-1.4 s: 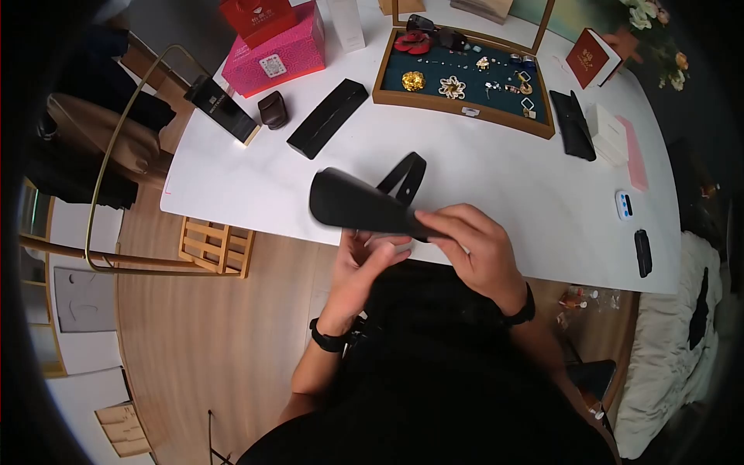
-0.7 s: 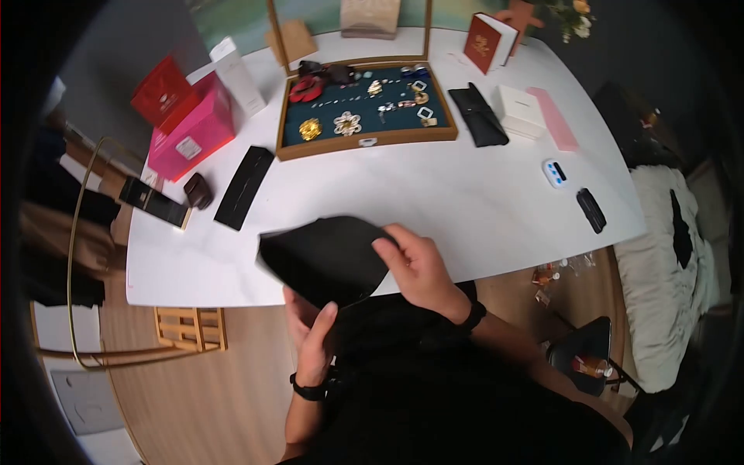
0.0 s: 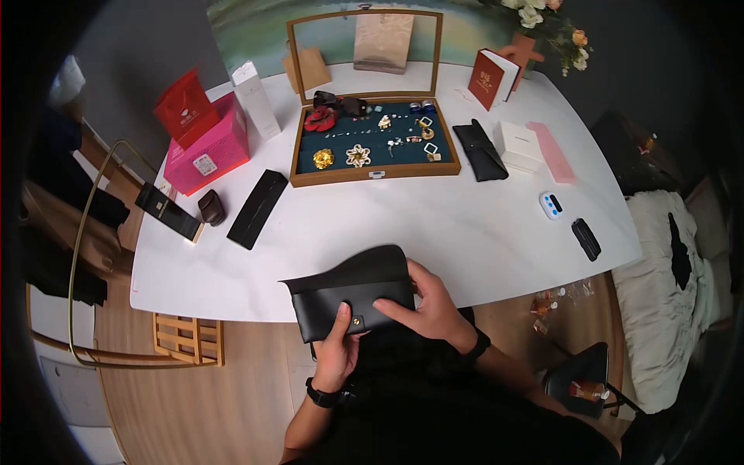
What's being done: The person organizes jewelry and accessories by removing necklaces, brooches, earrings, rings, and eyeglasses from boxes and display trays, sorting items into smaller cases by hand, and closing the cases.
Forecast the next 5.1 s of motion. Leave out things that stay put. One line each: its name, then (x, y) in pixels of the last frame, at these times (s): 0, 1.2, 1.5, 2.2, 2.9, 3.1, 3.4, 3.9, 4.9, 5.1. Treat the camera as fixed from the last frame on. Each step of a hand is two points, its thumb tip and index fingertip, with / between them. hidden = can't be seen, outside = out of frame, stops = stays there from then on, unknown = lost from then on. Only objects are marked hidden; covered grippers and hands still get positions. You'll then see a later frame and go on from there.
black leather glasses case: (352, 296) (350, 311) (337, 305) (344, 303) (362, 304) (358, 298) (371, 296) (489, 173) (488, 204) (488, 204)
left hand: (340, 306)/(345, 290) (364, 313)/(360, 291) (335, 308)/(346, 298) (352, 318)/(352, 300) (363, 327)/(345, 300) (351, 319)/(331, 296) (359, 320)/(341, 295) (354, 315)/(345, 296) (355, 316)/(351, 303) (353, 315)/(349, 304)
right hand: (380, 304)/(380, 269) (394, 285)/(381, 275) (367, 318)/(346, 304) (373, 319)/(363, 302) (378, 316)/(385, 287) (389, 311)/(389, 279) (410, 301)/(406, 274) (513, 179)/(517, 172) (525, 170)/(511, 126) (523, 170)/(514, 123)

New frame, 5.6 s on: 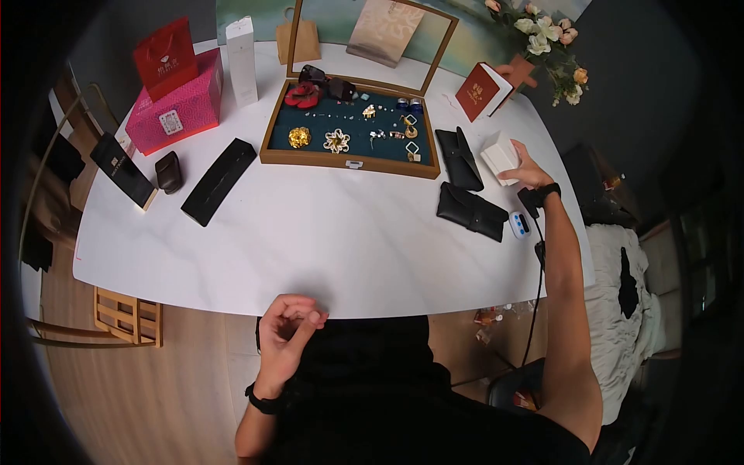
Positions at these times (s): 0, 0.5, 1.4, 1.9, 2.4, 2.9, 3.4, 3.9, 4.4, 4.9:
white Chanel box lid: (501, 156) (445, 171) (403, 234) (457, 264) (463, 263) stops
white square box base: (494, 170) (438, 207) (349, 276) (349, 276) (330, 285) (347, 268) stops
black cord necklace with silver rings: hidden hidden (351, 272) (353, 272) (327, 266) (312, 281) (404, 293) (392, 285) (355, 271) (360, 276)
left hand: (316, 315)/(313, 304) (338, 315)/(329, 297) (338, 314)/(307, 234) (338, 314)/(312, 238) (336, 313)/(307, 236) (258, 308)/(300, 208) (326, 230)/(425, 252) (384, 294)/(410, 254) (315, 261)/(364, 237) (332, 270)/(368, 244)
right hand: (500, 177)/(509, 141) (458, 224)/(461, 140) (410, 287)/(427, 184) (458, 301)/(473, 236) (338, 276)/(343, 270) (468, 253)/(348, 188) (643, 49)/outside (487, 40)/(432, 29) (373, 299)/(377, 259) (384, 280)/(387, 269)

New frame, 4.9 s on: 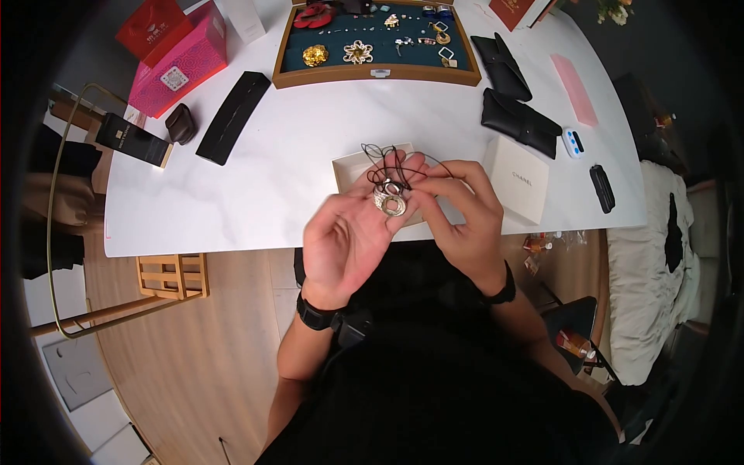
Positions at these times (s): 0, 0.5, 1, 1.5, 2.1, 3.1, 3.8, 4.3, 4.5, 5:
black cord necklace with silver rings: (391, 192) (389, 196) (413, 181) (398, 203) (422, 218) (414, 231) (415, 235) (416, 234) (418, 231) (418, 219)
left hand: (353, 187)/(398, 153) (379, 192)/(398, 155) (373, 191)/(387, 174) (401, 213)/(408, 203) (330, 177)/(343, 182) (389, 218)/(416, 204) (408, 261)/(423, 205) (402, 266)/(410, 228) (408, 259)/(411, 227) (407, 241)/(409, 226)
right hand: (420, 195)/(422, 182) (455, 176)/(463, 166) (432, 190)/(431, 197) (411, 224)/(422, 230) (431, 230)/(445, 239) (425, 251)/(426, 252) (429, 239)/(427, 249) (425, 248)/(428, 258) (430, 243)/(427, 255) (436, 225)/(437, 227)

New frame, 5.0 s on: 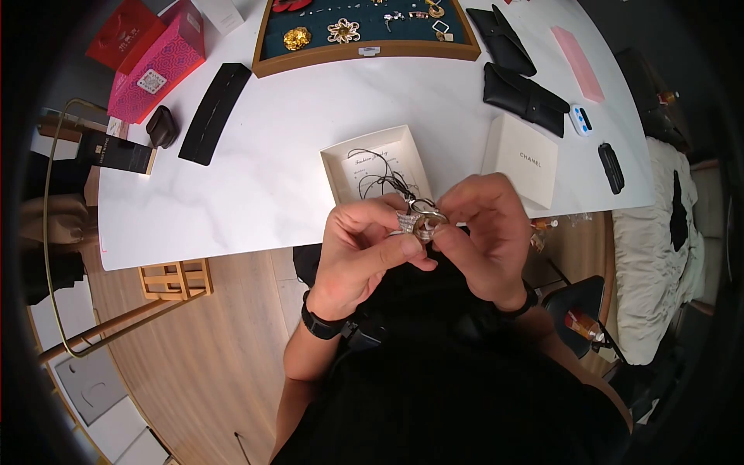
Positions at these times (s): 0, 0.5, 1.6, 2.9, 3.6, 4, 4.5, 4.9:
black cord necklace with silver rings: (420, 216) (423, 209) (410, 190) (409, 198) (396, 187) (396, 196) (394, 223) (378, 234)
left hand: (409, 244)/(410, 227) (410, 231)/(419, 220) (417, 224)/(409, 203) (384, 203)/(401, 197) (393, 202)/(401, 184) (398, 203)/(403, 170) (390, 205)/(422, 200) (260, 142)/(310, 92)
right hand: (441, 225)/(442, 226) (424, 237)/(434, 189) (432, 206)/(411, 204) (433, 210)/(413, 215) (405, 221)/(412, 206) (410, 214)/(420, 211) (404, 233)/(414, 229) (412, 239)/(427, 239)

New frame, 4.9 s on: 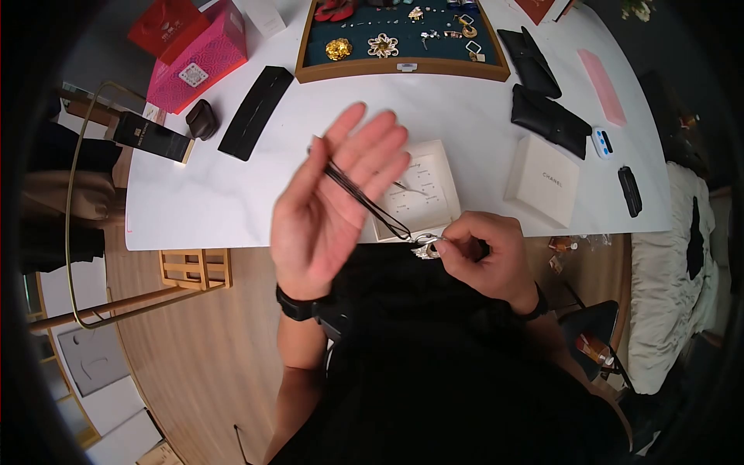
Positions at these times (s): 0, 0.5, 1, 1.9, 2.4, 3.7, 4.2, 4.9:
black cord necklace with silver rings: (409, 236) (418, 234) (452, 215) (457, 217) (462, 206) (492, 176) (492, 177) (483, 200)
left hand: (310, 143)/(357, 103) (230, 132)/(261, 92) (226, 137)/(254, 105) (426, 235)/(435, 209) (333, 201)/(376, 202) (289, 206)/(318, 137) (280, 185)/(303, 176) (452, 193)/(484, 170)
right hand: (438, 245)/(452, 246) (447, 243)/(461, 243) (475, 224)/(484, 231) (472, 219)/(477, 224) (478, 211)/(481, 216) (517, 179)/(511, 194) (515, 182)/(510, 194) (498, 204)/(500, 212)

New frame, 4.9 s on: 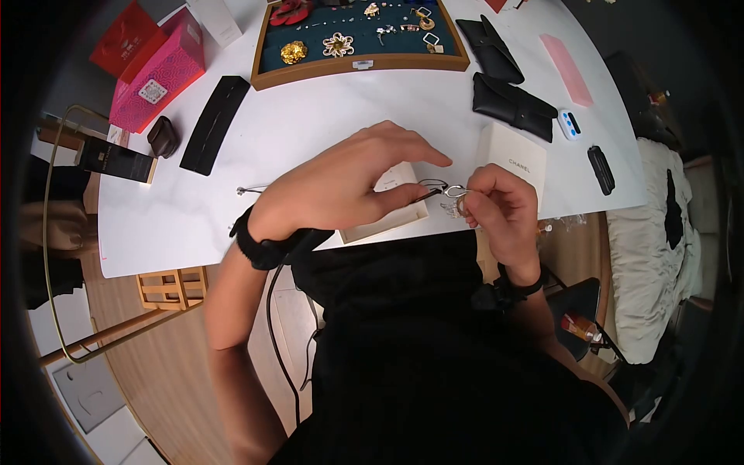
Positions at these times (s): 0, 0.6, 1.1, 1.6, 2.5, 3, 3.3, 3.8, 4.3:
black cord necklace with silver rings: (446, 193) (440, 206) (424, 212) (419, 237) (366, 231) (458, 140) (466, 131) outside outside
left hand: (414, 189)/(446, 162) (329, 163)/(333, 154) (286, 217)/(297, 196) (357, 242)/(417, 222) (278, 137)/(296, 90) (505, 119)/(516, 55) (455, 57)/(472, 26) outside outside
right hand: (463, 196)/(466, 204) (465, 204)/(467, 212) (447, 210)/(453, 218) (439, 231)/(443, 234) (412, 252)/(421, 253) (438, 231)/(436, 180) (472, 183)/(452, 176) outside outside

